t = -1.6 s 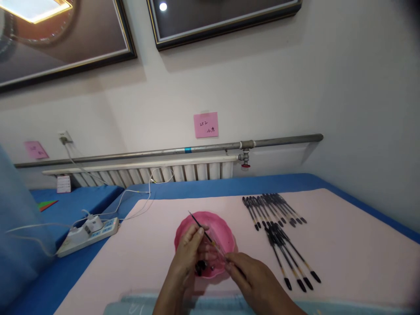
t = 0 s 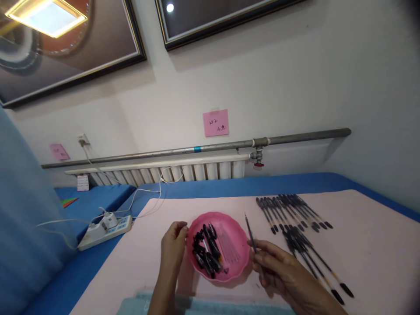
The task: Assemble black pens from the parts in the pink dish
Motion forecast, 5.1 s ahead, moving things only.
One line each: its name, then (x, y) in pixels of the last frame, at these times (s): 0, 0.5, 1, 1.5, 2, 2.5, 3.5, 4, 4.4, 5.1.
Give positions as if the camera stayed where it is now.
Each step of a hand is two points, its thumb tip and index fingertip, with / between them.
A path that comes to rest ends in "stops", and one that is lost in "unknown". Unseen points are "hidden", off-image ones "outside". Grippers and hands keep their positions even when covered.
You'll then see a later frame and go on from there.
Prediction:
clear pen barrel: (256, 254) (256, 256) (262, 250) (254, 253) (229, 242) (233, 242) (198, 230) (198, 228) (223, 241) (228, 243)
black ink refill: (253, 242) (252, 245) (258, 240) (249, 243) (224, 236) (227, 237) (192, 225) (192, 224) (217, 234) (221, 235)
black pen end plug: hidden hidden hidden hidden (271, 296) (237, 292) (216, 278) (208, 272) (240, 264) (244, 260)
left hand: (187, 226)/(188, 224) (200, 227)/(203, 223) (198, 225)/(203, 227) (261, 252)/(260, 262) (224, 230)/(224, 230) (231, 237)/(225, 231) (200, 225)/(197, 222) (199, 225)/(196, 223) (223, 235)/(220, 231) (227, 236)/(224, 232)
right hand: (253, 250)/(247, 241) (252, 251)/(246, 246) (260, 249)/(250, 240) (261, 268)/(255, 262) (276, 284)/(275, 293) (268, 274)/(265, 281) (220, 287)/(210, 280) (215, 278)/(208, 275) (240, 265)/(236, 266) (242, 260)/(239, 263)

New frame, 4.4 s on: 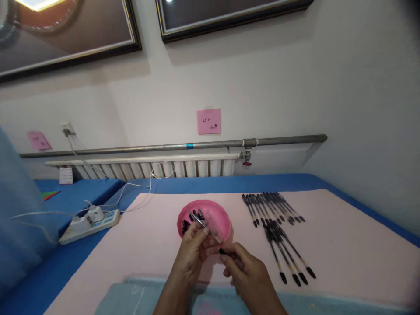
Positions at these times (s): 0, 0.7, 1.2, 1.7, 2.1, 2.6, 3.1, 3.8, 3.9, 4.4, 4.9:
clear pen barrel: (209, 232) (214, 234) (215, 234) (215, 234) (215, 235) (214, 234) (213, 234) (215, 235) (214, 235) (217, 237) hidden
black pen end plug: (223, 252) (228, 249) (230, 245) (231, 245) (231, 246) (229, 246) (228, 246) (229, 247) (229, 247) (231, 252) hidden
left hand: (210, 227)/(207, 223) (213, 227)/(211, 224) (216, 230)/(214, 227) (216, 229)/(214, 229) (215, 228)/(213, 230) (215, 228)/(211, 229) (215, 229)/(211, 229) (217, 230)/(214, 230) (217, 230)/(214, 230) (220, 231)/(217, 234) (206, 227)/(208, 230)
right hand: (224, 253)/(219, 255) (226, 249)/(222, 252) (229, 247)/(224, 246) (229, 241)/(228, 250) (229, 247)/(223, 246) (229, 248)/(224, 246) (225, 247)/(224, 247) (230, 245)/(225, 250) (226, 248)/(223, 246) (228, 252)/(223, 251) unknown

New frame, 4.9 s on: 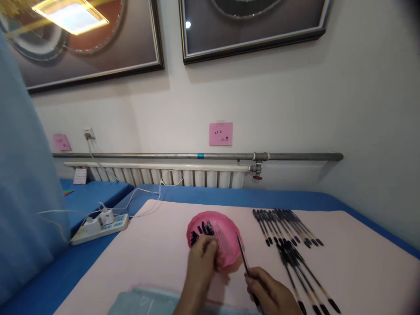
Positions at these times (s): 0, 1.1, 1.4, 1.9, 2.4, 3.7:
clear pen barrel: hidden (256, 246) (241, 252) (235, 254) (240, 255) (241, 259)
black ink refill: hidden (255, 239) (239, 248) (233, 250) (238, 250) hidden
black pen end plug: hidden (259, 270) hidden hidden hidden (258, 294)
black pen grip with metal tip: hidden hidden (218, 221) (221, 225) (225, 227) (232, 241)
left hand: (219, 241)/(220, 245) (211, 210)/(207, 208) (216, 215)/(217, 219) (221, 220)/(220, 223) (227, 223)/(223, 225) (240, 238)/(234, 241)

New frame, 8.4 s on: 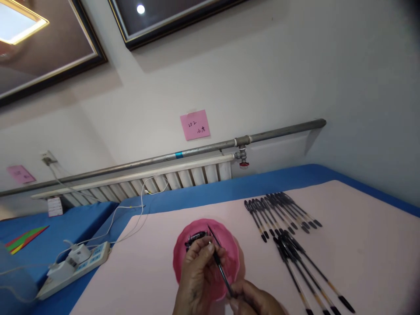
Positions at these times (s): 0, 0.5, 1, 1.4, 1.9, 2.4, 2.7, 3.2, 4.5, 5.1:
clear pen barrel: (225, 278) (224, 276) (224, 281) (227, 302) outside outside (231, 289) (256, 291) outside outside
black pen grip with metal tip: (216, 257) (216, 252) (214, 253) (214, 258) (206, 289) (201, 278) (222, 245) (236, 242) (205, 280) (207, 280)
left hand: (213, 243)/(211, 238) (212, 240)/(215, 241) (210, 238)/(216, 241) (211, 248)/(216, 248) (201, 266)/(202, 268) (169, 269)/(180, 260) (185, 244)/(186, 239) (199, 224)/(199, 223) (187, 249)/(187, 251) (188, 253)/(188, 254)

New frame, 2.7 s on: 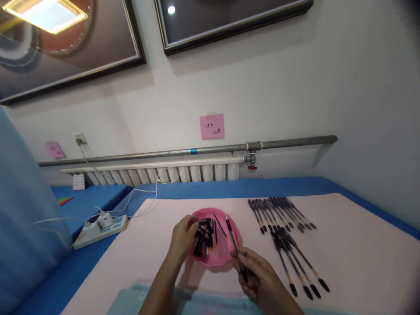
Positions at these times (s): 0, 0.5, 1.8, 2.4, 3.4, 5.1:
clear pen barrel: (236, 249) (246, 245) (222, 266) (224, 265) (306, 254) (317, 265)
black pen end plug: (245, 276) (255, 275) hidden hidden hidden (338, 294)
black pen grip with metal tip: (229, 225) (242, 222) (212, 249) (214, 249) hidden hidden
black pen cap: hidden hidden (199, 226) (201, 227) (294, 230) (301, 239)
left hand: (197, 222)/(198, 219) (210, 209)/(209, 208) (200, 224)/(199, 226) (201, 226)/(200, 228) (211, 236)/(210, 230) (202, 236)/(205, 232)
right hand: (236, 253)/(233, 254) (249, 252)/(245, 255) (229, 281)/(226, 287) (230, 279)/(227, 285) (311, 266)/(303, 262) (239, 284)/(233, 289)

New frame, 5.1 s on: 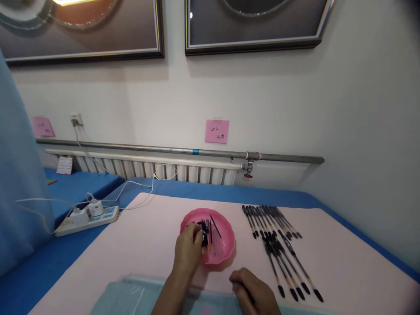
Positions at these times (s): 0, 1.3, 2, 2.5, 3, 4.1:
clear pen barrel: hidden (246, 240) (257, 238) (231, 251) (228, 253) (235, 260)
black ink refill: (216, 226) (220, 230) (214, 222) (209, 221) (216, 226) (233, 250)
left hand: (201, 234)/(204, 229) (221, 229)/(222, 233) (217, 222)/(215, 225) (219, 228)/(212, 225) (227, 232)/(220, 231) (185, 217)/(184, 216)
right hand: (235, 282)/(228, 286) (248, 235)/(246, 245) (253, 236)/(255, 248) (232, 259)/(239, 272) (229, 262)/(235, 274) (230, 260)/(231, 266)

